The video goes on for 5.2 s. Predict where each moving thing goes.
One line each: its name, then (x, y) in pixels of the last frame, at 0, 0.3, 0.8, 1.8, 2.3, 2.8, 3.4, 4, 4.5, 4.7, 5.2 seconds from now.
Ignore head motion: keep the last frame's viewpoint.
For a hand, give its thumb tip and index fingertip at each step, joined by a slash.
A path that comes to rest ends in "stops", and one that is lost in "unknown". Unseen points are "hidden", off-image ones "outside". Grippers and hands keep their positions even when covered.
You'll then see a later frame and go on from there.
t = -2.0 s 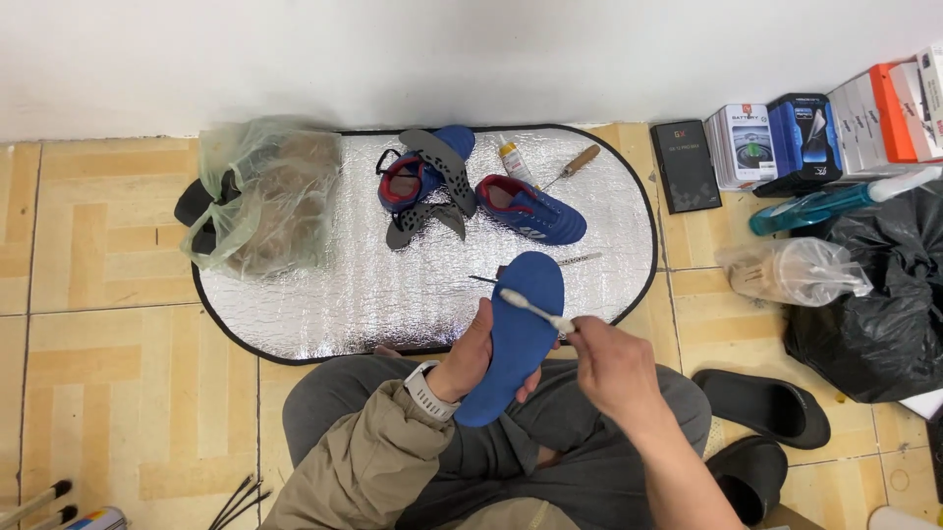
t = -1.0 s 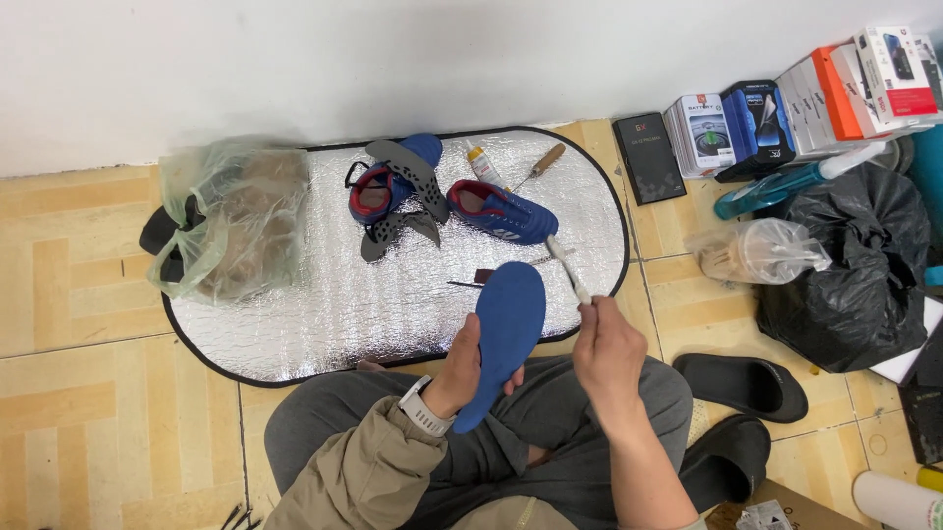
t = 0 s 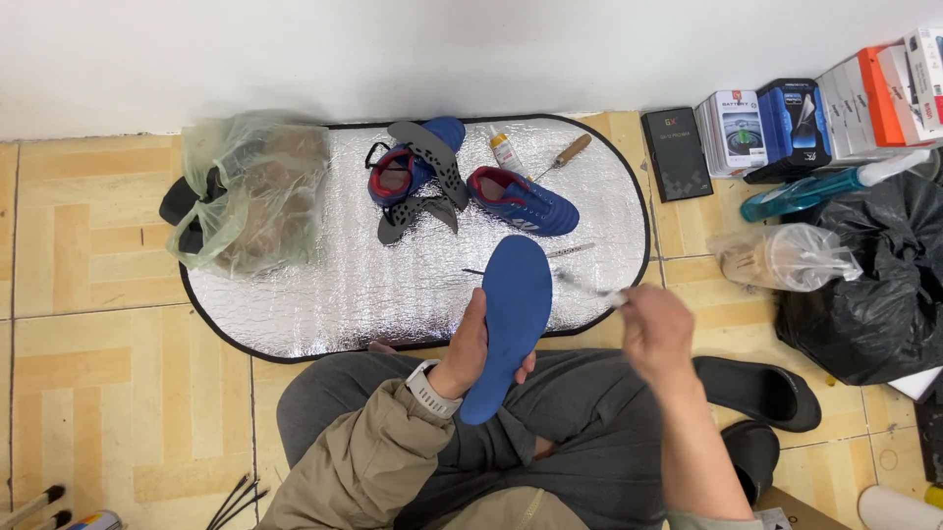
blue insole: (510, 325) (512, 328) (508, 319) (479, 291) (479, 289) (477, 288) (479, 271) (421, 292) (418, 298) (419, 298) (434, 303)
blue and white toothbrush: (611, 297) (597, 309) (629, 251) (582, 271) stops
awl with pale wooden handle and dark shaft: (479, 272) (479, 272) (479, 272) (479, 272) (479, 272) (532, 261) hidden hidden hidden hidden hidden
left hand: (472, 281)/(531, 347) (476, 280)/(534, 341) (464, 275)/(530, 332) (423, 259)/(516, 277) (427, 258)/(516, 276) (424, 262)/(514, 279) (408, 233)/(495, 208) (344, 270)/(408, 186) (346, 285)/(397, 203) (346, 288)/(397, 203) (360, 282)/(413, 200)
right hand: (609, 304)/(609, 303) (605, 304)/(598, 302) (638, 263)/(637, 262) (593, 291)/(590, 276) (534, 293)/(531, 275) (524, 290)/(516, 283) (566, 311)/(546, 298) (495, 352)/(512, 320) (479, 366)/(506, 326) (489, 359)/(498, 340) (485, 342)/(495, 327)

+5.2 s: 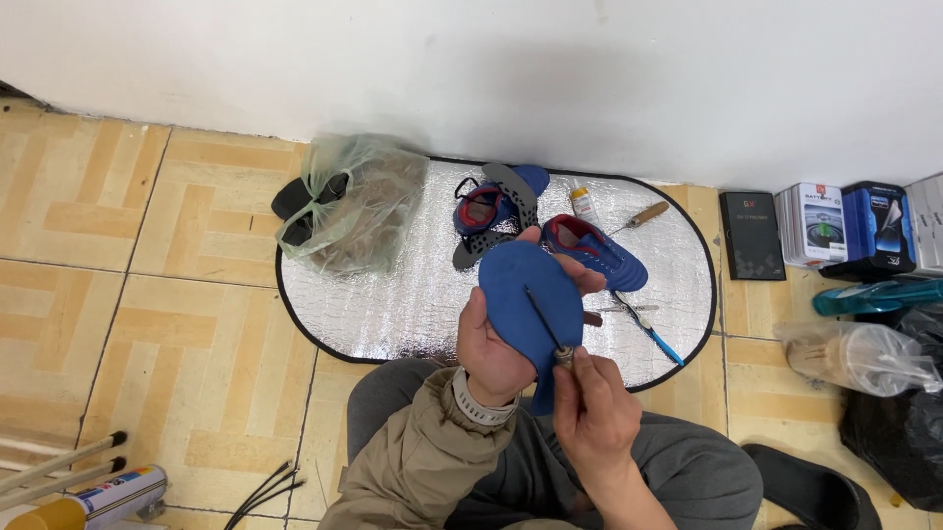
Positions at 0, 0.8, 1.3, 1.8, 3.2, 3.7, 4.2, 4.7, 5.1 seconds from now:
blue insole: (536, 318) (537, 324) (542, 324) (550, 331) stops
awl with pale wooden handle and dark shaft: (563, 355) (575, 364) (579, 366) (582, 374) (581, 379) (586, 367) stops
left hand: (477, 287)/(533, 226) (483, 288)/(535, 234) (493, 284)/(549, 240) (499, 293)/(563, 251) (499, 292)/(553, 248) (511, 295)/(569, 255) stops
right hand: (563, 367)/(578, 354) (568, 377)/(580, 357) (570, 376)/(584, 364) (573, 384)/(588, 372) (570, 392)/(583, 380) (575, 376)/(590, 366) stops

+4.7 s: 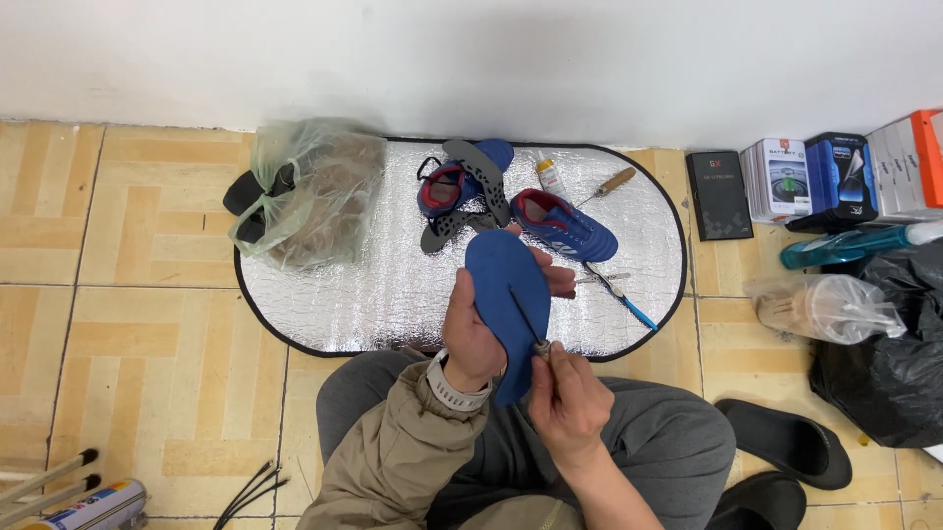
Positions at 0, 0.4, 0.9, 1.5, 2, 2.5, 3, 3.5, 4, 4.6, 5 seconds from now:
blue insole: (513, 312) (512, 311) (511, 314) (515, 317) (510, 317) (521, 319) (534, 326) (521, 323) (537, 331) (525, 323) (529, 324)
awl with pale wooden handle and dark shaft: (541, 347) (543, 342) (546, 334) (553, 324) (547, 326) (555, 328) (566, 316) (556, 342) (565, 327) (565, 333) (572, 323)
left hand: (461, 270)/(515, 226) (460, 268)/(517, 229) (457, 272)/(510, 226) (461, 275)/(511, 228) (457, 273)/(513, 230) (478, 270)/(528, 231) (492, 278)/(541, 238) (477, 274)/(527, 234) (498, 284)/(552, 250) (483, 275)/(538, 239) (482, 278)/(544, 244)
right hand: (544, 356)/(554, 346) (544, 349)/(555, 341) (545, 341)/(558, 330) (546, 329)/(559, 320) (541, 333)/(553, 321) (557, 335)/(567, 324) (560, 323)/(570, 316) (550, 346)/(561, 342) (560, 333)/(569, 324) (559, 338)/(569, 334) (565, 328)/(576, 319)

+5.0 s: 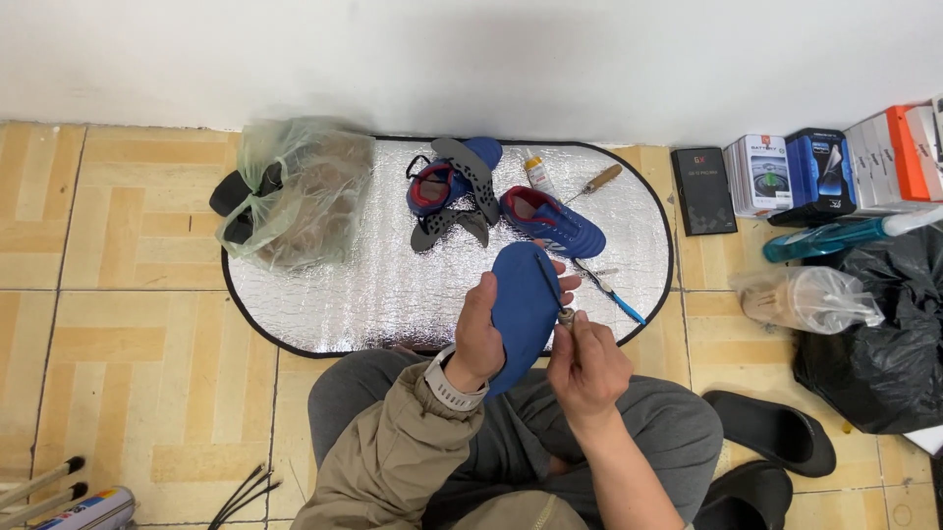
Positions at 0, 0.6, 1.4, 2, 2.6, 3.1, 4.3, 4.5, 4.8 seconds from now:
blue insole: (523, 318) (526, 321) (528, 325) (527, 327) (523, 327) (523, 329) (533, 369) (540, 379) (543, 381)
awl with pale wooden handle and dark shaft: (566, 317) (578, 325) (577, 318) (577, 318) (577, 326) (570, 323) (560, 377) (569, 386) (571, 387)
left hand: (477, 273)/(537, 239) (485, 273)/(540, 241) (494, 275)/(547, 244) (495, 276)/(547, 244) (491, 275)/(550, 251) (494, 279)/(548, 249) (484, 339)/(527, 288) (494, 352)/(527, 295) (499, 356)/(532, 298)
right hand: (559, 322)/(570, 313) (574, 330)/(584, 321) (575, 325)/(584, 313) (576, 325)/(584, 310) (577, 331)/(583, 317) (571, 328)/(576, 314) (560, 386)/(571, 376) (570, 393)/(580, 386) (573, 394)/(583, 385)

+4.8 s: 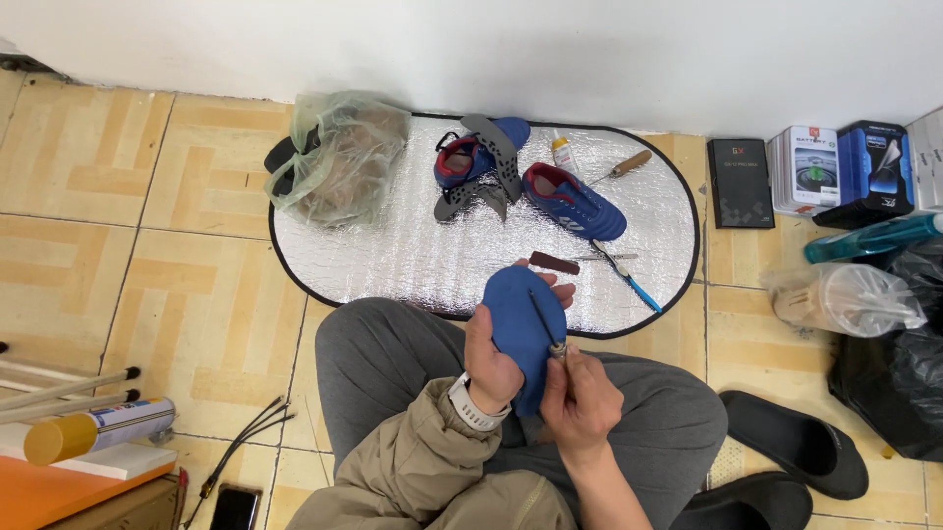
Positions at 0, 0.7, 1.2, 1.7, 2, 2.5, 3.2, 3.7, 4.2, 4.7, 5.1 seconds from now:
blue insole: (525, 336) (527, 328) (537, 334) (533, 330) (536, 333) (546, 338) (545, 342) (518, 321) (529, 350) (517, 359) (516, 356)
awl with pale wooden handle and dark shaft: (557, 350) (558, 348) (568, 322) (563, 341) (565, 339) (571, 337) (572, 329) (596, 344) (605, 279) (624, 268) (598, 292)
left hand: (483, 306)/(523, 259) (486, 296)/(530, 253) (501, 298)/(555, 265) (493, 286)/(542, 253) (499, 289)/(546, 259) (515, 301)/(563, 273) (523, 307)/(573, 285) (476, 256)/(544, 248) (468, 260)/(577, 266) (460, 269)/(565, 270) (462, 267)/(564, 275)
right hand: (559, 358)/(568, 348) (558, 357)/(569, 348) (569, 329)/(579, 323) (563, 349)/(574, 339) (568, 345)/(577, 338) (574, 341)/(583, 331) (573, 334)/(584, 327) (601, 357)/(609, 334) (601, 280)/(603, 264) (627, 268)/(627, 255) (607, 294)/(597, 281)

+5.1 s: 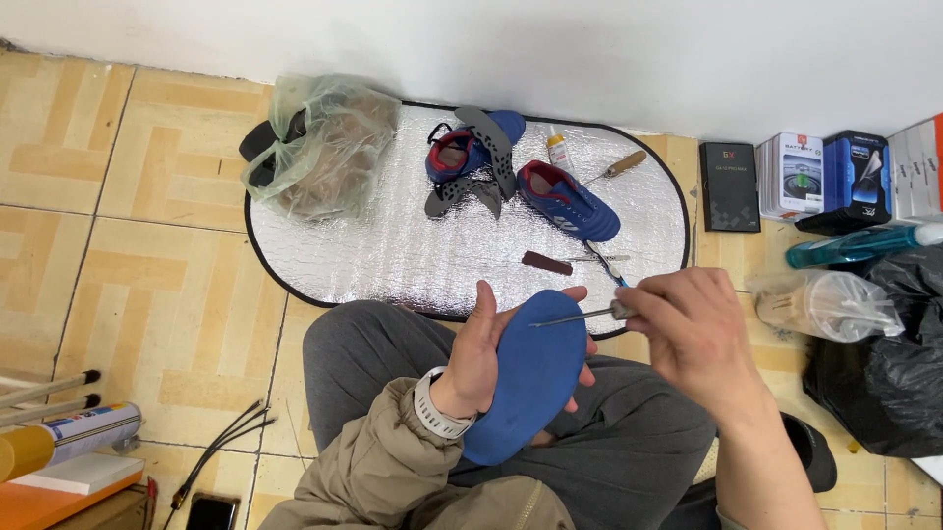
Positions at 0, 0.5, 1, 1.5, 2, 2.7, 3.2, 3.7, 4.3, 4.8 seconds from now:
blue insole: (533, 375) (538, 389) (543, 393) (550, 395) (551, 396) (554, 394) (556, 386) (561, 389) stops
awl with pale wooden handle and dark shaft: (620, 309) (615, 280) (609, 291) (616, 289) (611, 287) (610, 292) (616, 283) (630, 277) (621, 290) (627, 286)
left hand: (476, 280)/(584, 290) (495, 279)/(604, 310) (505, 283)/(611, 315) (512, 284)/(622, 323) (510, 286)/(620, 322) (508, 290)/(620, 318) (506, 285)/(617, 306) (511, 291)/(618, 304) stops
right hand: (629, 312)/(620, 298) (645, 278)/(611, 267) (648, 291)/(604, 284) (635, 286)/(609, 281) (627, 288)/(604, 280) (626, 294)/(606, 286) (636, 284)/(610, 276) (646, 275)/(626, 269) (637, 291)/(618, 283) (644, 286)/(624, 278)

